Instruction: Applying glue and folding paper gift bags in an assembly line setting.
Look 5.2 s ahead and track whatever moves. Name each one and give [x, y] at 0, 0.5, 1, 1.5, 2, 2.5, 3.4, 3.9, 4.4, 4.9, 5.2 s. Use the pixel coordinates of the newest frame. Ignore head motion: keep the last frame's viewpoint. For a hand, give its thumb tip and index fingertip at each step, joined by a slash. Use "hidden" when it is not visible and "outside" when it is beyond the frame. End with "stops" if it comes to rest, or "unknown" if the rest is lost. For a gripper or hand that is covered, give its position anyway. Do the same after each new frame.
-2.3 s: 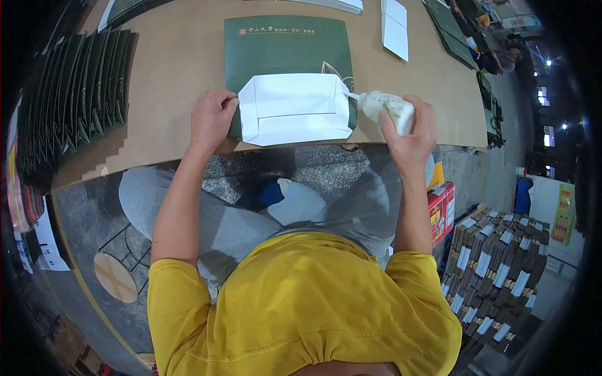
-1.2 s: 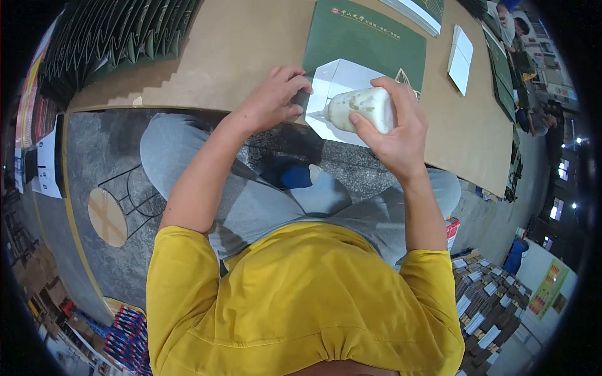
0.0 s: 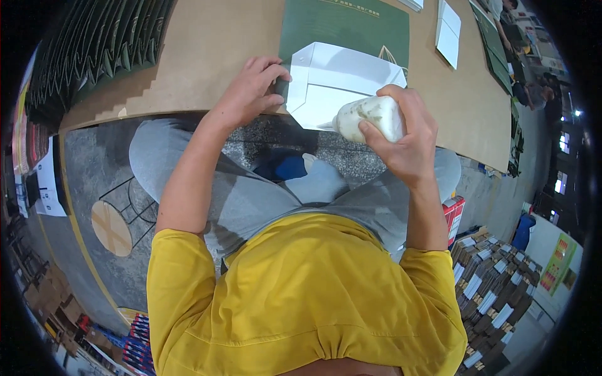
white glue bottle: [369, 119] [400, 128] [424, 137] [434, 134] [446, 138] [455, 125] [449, 113] stops
green paper gift bag: [343, 55] [344, 56] [346, 57] [346, 56] [346, 56] [343, 58] [341, 56] [343, 57] [342, 50] [349, 48] [334, 37]
left hand: [276, 99]/[284, 77] [272, 99]/[281, 77] [270, 98]/[279, 76] [270, 97]/[280, 75] [269, 97]/[280, 75] [266, 90]/[272, 75] [273, 71]/[288, 54] [284, 116]/[287, 81] [307, 85]/[289, 71] [303, 72]/[288, 58] [162, 30]/[167, 14]
right hand: [367, 123]/[382, 94] [399, 131]/[416, 108] [425, 138]/[443, 122] [435, 133]/[454, 121] [449, 139]/[466, 131] [467, 139]/[455, 124] [396, 97]/[393, 79] [376, 132]/[386, 100] [368, 99]/[382, 91] [380, 94]/[395, 83] [376, 80]/[398, 64]

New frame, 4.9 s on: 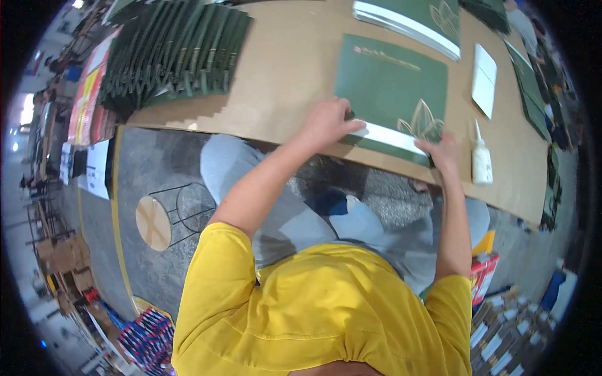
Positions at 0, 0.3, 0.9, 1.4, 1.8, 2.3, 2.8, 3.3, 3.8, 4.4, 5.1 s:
green paper gift bag: [390, 99] [378, 88] [237, 46] hidden hidden hidden hidden hidden hidden hidden hidden
green paper gift bag: [414, 15] [414, 15] [414, 15] outside outside [397, 122] [400, 123] [433, 127] [381, 116] [383, 121] [383, 108]
left hand: [350, 119]/[338, 105] [230, 64]/[235, 50] [214, 56]/[216, 44] [249, 89]/[251, 68] [275, 100]/[277, 84] [336, 63]/[339, 49] [348, 53]/[339, 49] [359, 35]/[359, 40] [324, 60]/[325, 52] [359, 118]/[341, 86] [333, 65]/[322, 66]
right hand: [417, 142]/[432, 132] [413, 129]/[435, 113] [223, 78]/[239, 67] [408, 32]/[415, 19] [416, 40]/[417, 37] [386, 176]/[394, 157] [399, 161]/[410, 139] [461, 150]/[473, 127] [397, 147]/[425, 119] [402, 113]/[431, 97] [420, 96]/[436, 93]

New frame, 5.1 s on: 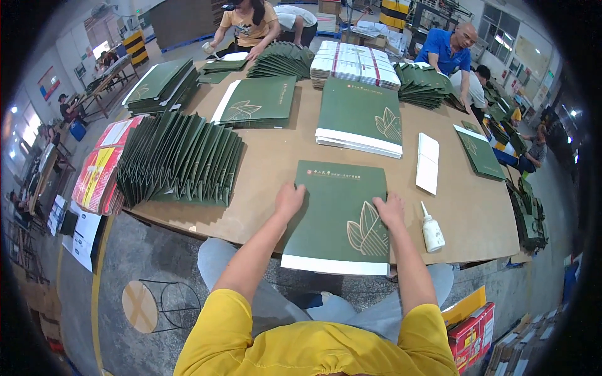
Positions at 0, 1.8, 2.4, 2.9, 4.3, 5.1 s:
green paper gift bag: [339, 214] [343, 211] [346, 212] [348, 209] [353, 217] [350, 212]
left hand: [303, 184]/[295, 186] [303, 225]/[296, 206] [296, 239]/[304, 224] [291, 235]/[300, 227] [302, 244]/[307, 236] [308, 240]/[311, 232]
right hand: [375, 198]/[390, 191] [361, 236]/[380, 215] [385, 246]/[384, 234] [395, 246]/[389, 234] [394, 262]/[389, 248] [395, 253]/[392, 242]

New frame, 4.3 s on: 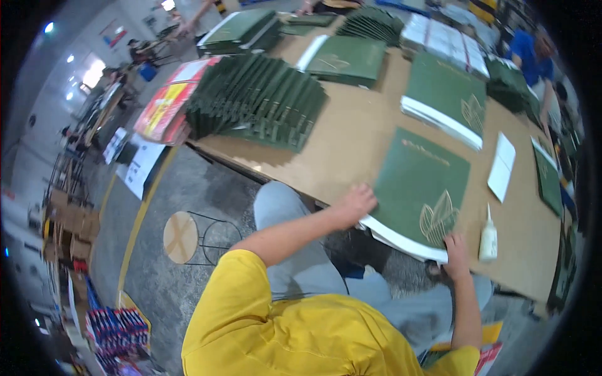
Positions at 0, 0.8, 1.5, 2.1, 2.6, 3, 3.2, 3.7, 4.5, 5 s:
left hand: [361, 209]/[369, 201] [369, 206]/[374, 198] [373, 207]/[375, 197] stops
right hand: [444, 255]/[443, 239] [447, 246]/[448, 233] stops

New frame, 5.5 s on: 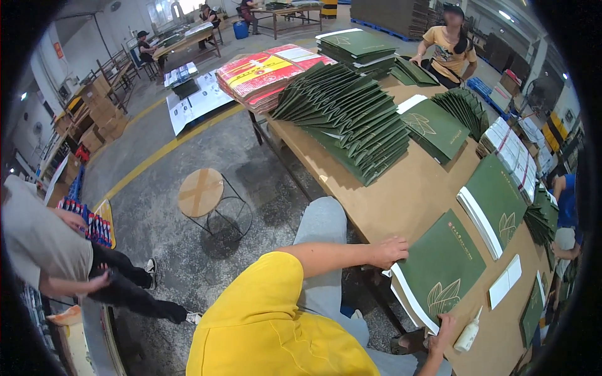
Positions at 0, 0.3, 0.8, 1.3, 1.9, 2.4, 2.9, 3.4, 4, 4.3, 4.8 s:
left hand: [395, 263]/[402, 257] [395, 263]/[401, 257] [390, 252]/[394, 252] [390, 247]/[389, 249] [390, 245]/[391, 244] [394, 242]/[393, 242] [400, 247]/[397, 247] [416, 257]/[411, 254] [397, 242]/[397, 239] [404, 245]/[405, 238] [426, 307]/[434, 303]
right hand: [433, 324]/[439, 317] [432, 324]/[440, 316] [437, 320]/[438, 312] [443, 318]/[439, 315] [470, 282]/[470, 272] [398, 259]/[400, 256] [395, 258]/[399, 251] [404, 278]/[402, 270] [461, 302]/[463, 295] [443, 320]/[438, 318] [441, 316]/[432, 319]

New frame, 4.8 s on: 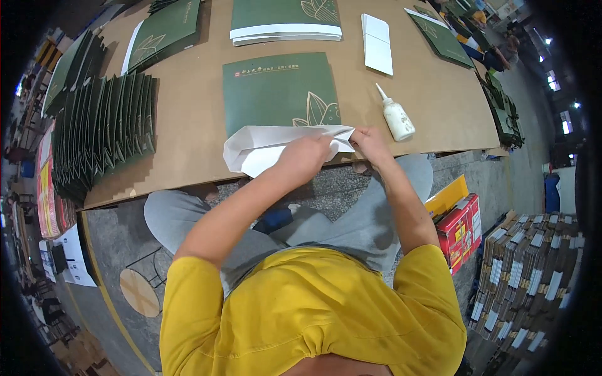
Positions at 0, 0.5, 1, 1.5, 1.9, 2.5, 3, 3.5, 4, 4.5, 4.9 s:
left hand: [322, 151]/[326, 138] [339, 143]/[339, 138] [334, 143]/[338, 129] [307, 107]/[315, 107] [290, 114]/[292, 120] [267, 118]/[247, 100] [289, 141]/[260, 121] [239, 139]/[240, 124] [245, 145]/[244, 135] [248, 184]/[256, 160] [253, 176]/[253, 158]
right hand: [351, 134]/[348, 144] [350, 127]/[345, 132] [350, 126]/[352, 126] [317, 123]/[321, 108] [307, 139]/[322, 113] [297, 130]/[314, 100] [298, 138]/[312, 108] [339, 120]/[334, 106] [336, 126]/[332, 120] [346, 158]/[330, 139] [339, 155]/[330, 139]

